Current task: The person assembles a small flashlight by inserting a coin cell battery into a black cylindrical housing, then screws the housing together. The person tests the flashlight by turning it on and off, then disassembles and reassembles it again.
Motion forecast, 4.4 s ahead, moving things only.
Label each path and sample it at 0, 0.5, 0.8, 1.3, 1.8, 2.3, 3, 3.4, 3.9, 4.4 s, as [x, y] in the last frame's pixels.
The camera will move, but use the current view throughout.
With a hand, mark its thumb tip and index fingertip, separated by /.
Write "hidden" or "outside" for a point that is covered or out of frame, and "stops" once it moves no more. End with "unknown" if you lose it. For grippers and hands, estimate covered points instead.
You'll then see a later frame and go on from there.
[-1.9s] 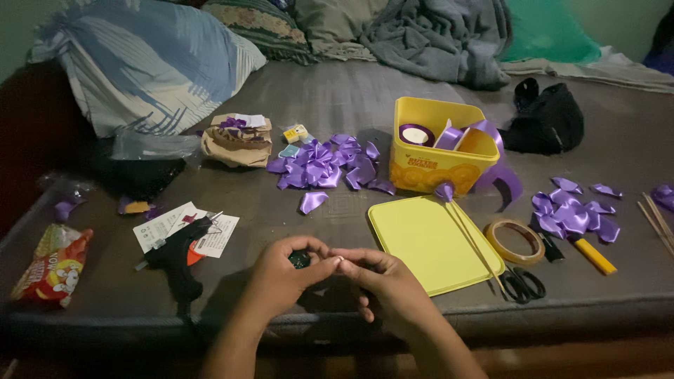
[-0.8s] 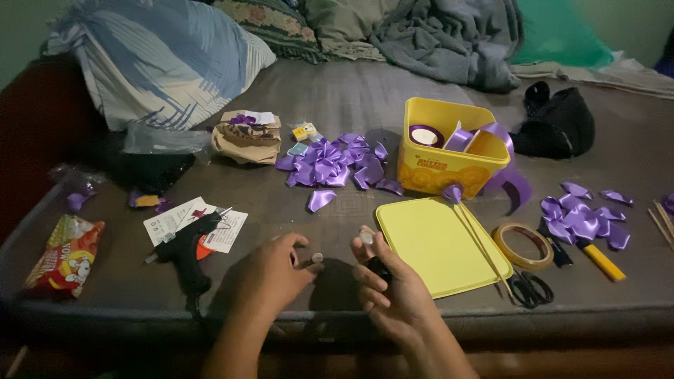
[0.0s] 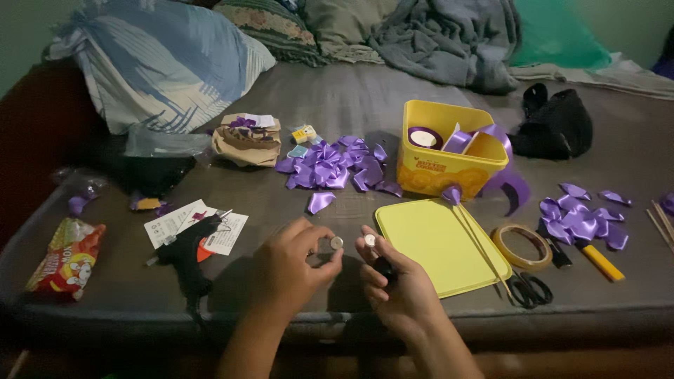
black flashlight head: hidden hidden [290, 250] [305, 257] [323, 264] [327, 269] [335, 273] [323, 264] [332, 267] [314, 259]
black cylindrical flashlight housing: [383, 267] [377, 271] [375, 274] [377, 274] [375, 276] [375, 280] [379, 280] [382, 279] [384, 278] [374, 256]
silver coin cell battery: [336, 243] [348, 250] [296, 218] [322, 224] [353, 244] hidden hidden [353, 247] stops
silver coin cell battery: [370, 241] [361, 244] [355, 245] [357, 243] hidden hidden hidden hidden hidden hidden
left hand: [337, 253]/[328, 237] [349, 259]/[334, 245] [290, 221]/[303, 226] [316, 227]/[324, 229] [353, 257]/[352, 236] [352, 259]/[355, 238] [358, 265]/[363, 245] [353, 257]/[352, 238] [357, 258]/[356, 238] [358, 261]/[348, 236]
right hand: [385, 238]/[365, 231] [375, 241]/[352, 233] [372, 241]/[351, 236] [375, 242]/[353, 235] [370, 244]/[345, 240] [366, 246]/[345, 248] [366, 252]/[351, 252] [372, 241]/[359, 256] [381, 240]/[360, 247] [389, 252]/[369, 249]

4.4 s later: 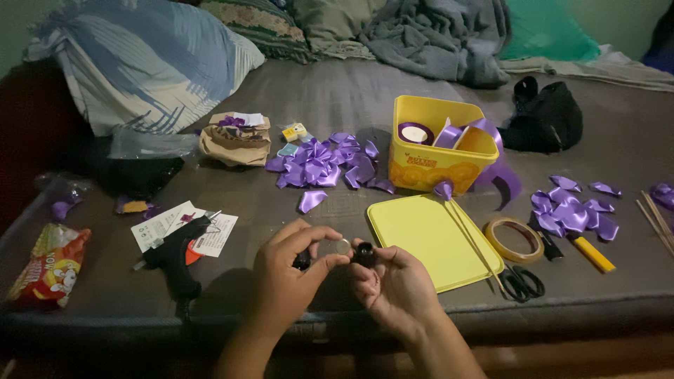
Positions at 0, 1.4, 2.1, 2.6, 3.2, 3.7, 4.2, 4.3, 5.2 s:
black flashlight head: [302, 260] [323, 271] [321, 243] [332, 237] [324, 239] [325, 242] [330, 243] [330, 243] [322, 257]
black cylindrical flashlight housing: [364, 255] [361, 265] [366, 262] [362, 256] [345, 245] [346, 245] [347, 247] [347, 247] [339, 257]
silver coin cell battery: [342, 247] [363, 259] [368, 256] [361, 250] [339, 242] hidden hidden hidden hidden
left hand: [347, 261]/[336, 235] [358, 268]/[360, 245] [318, 254]/[323, 231] [319, 235]/[332, 237] [316, 230]/[318, 254] [320, 230]/[322, 250] [324, 234]/[326, 250] [324, 235]/[328, 247] [316, 240]/[323, 263]
right hand: [379, 250]/[359, 247] [374, 249]/[356, 251] [378, 248]/[363, 245] [376, 239]/[357, 245] [353, 254]/[348, 234] [343, 258]/[343, 237] [343, 262]/[345, 237] [343, 262]/[345, 237] [335, 274]/[337, 246]

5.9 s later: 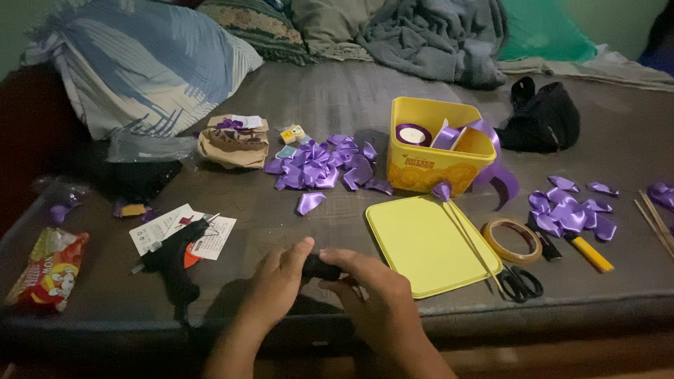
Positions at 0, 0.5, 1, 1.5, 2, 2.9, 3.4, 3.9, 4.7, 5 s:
black flashlight head: [311, 265] [313, 264] [325, 266] [345, 256] [355, 262] [358, 258] [360, 255] [354, 257] [359, 263] [360, 264]
black cylindrical flashlight housing: [329, 270] [331, 267] [335, 267] [362, 262] [364, 271] [361, 269] [357, 266] [355, 267] [348, 269] [351, 272]
left hand: [305, 239]/[306, 276] [306, 239]/[303, 280] [323, 243]/[312, 268] [356, 268]/[345, 245] [354, 276]/[367, 245] [376, 277]/[363, 245] [371, 270]/[363, 244] [364, 271]/[353, 242] [370, 278]/[362, 250] [373, 275]/[361, 252]
right hand: [327, 286]/[327, 253] [323, 283]/[329, 257] [341, 261]/[333, 278] [378, 244]/[360, 279] [374, 249]/[358, 267] [369, 253]/[354, 267] [369, 252]/[361, 277] [355, 264]/[355, 274] [366, 259]/[352, 263] [367, 253]/[348, 256]

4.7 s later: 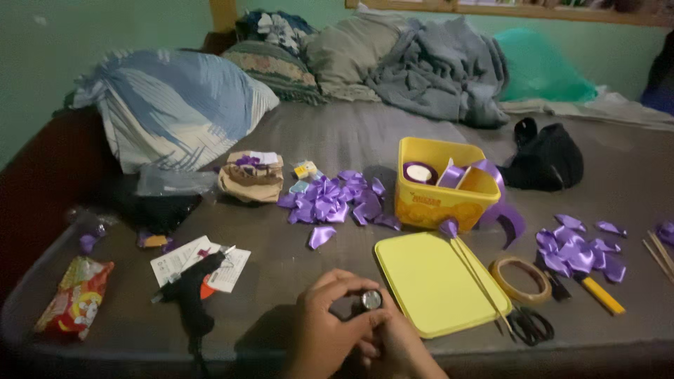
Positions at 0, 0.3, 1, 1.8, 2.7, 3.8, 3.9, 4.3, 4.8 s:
black flashlight head: [371, 301] [372, 302] [379, 307] [379, 304] [371, 303] [371, 303] [366, 306] [370, 318] [380, 290]
left hand: [382, 317]/[373, 288] [384, 314]/[372, 290] [393, 326]/[382, 292] [393, 324]/[383, 292] [388, 318]/[374, 283] [394, 305]/[352, 324] [391, 302]/[353, 325] [391, 318]/[357, 322] [384, 304]/[369, 277]
right hand: [376, 296]/[362, 300] [377, 290]/[358, 293] [387, 288]/[365, 310] [380, 294]/[364, 313] [380, 288]/[374, 322] [391, 280]/[378, 302] [388, 288]/[372, 293] [370, 308]/[354, 305] [389, 277]/[362, 277]

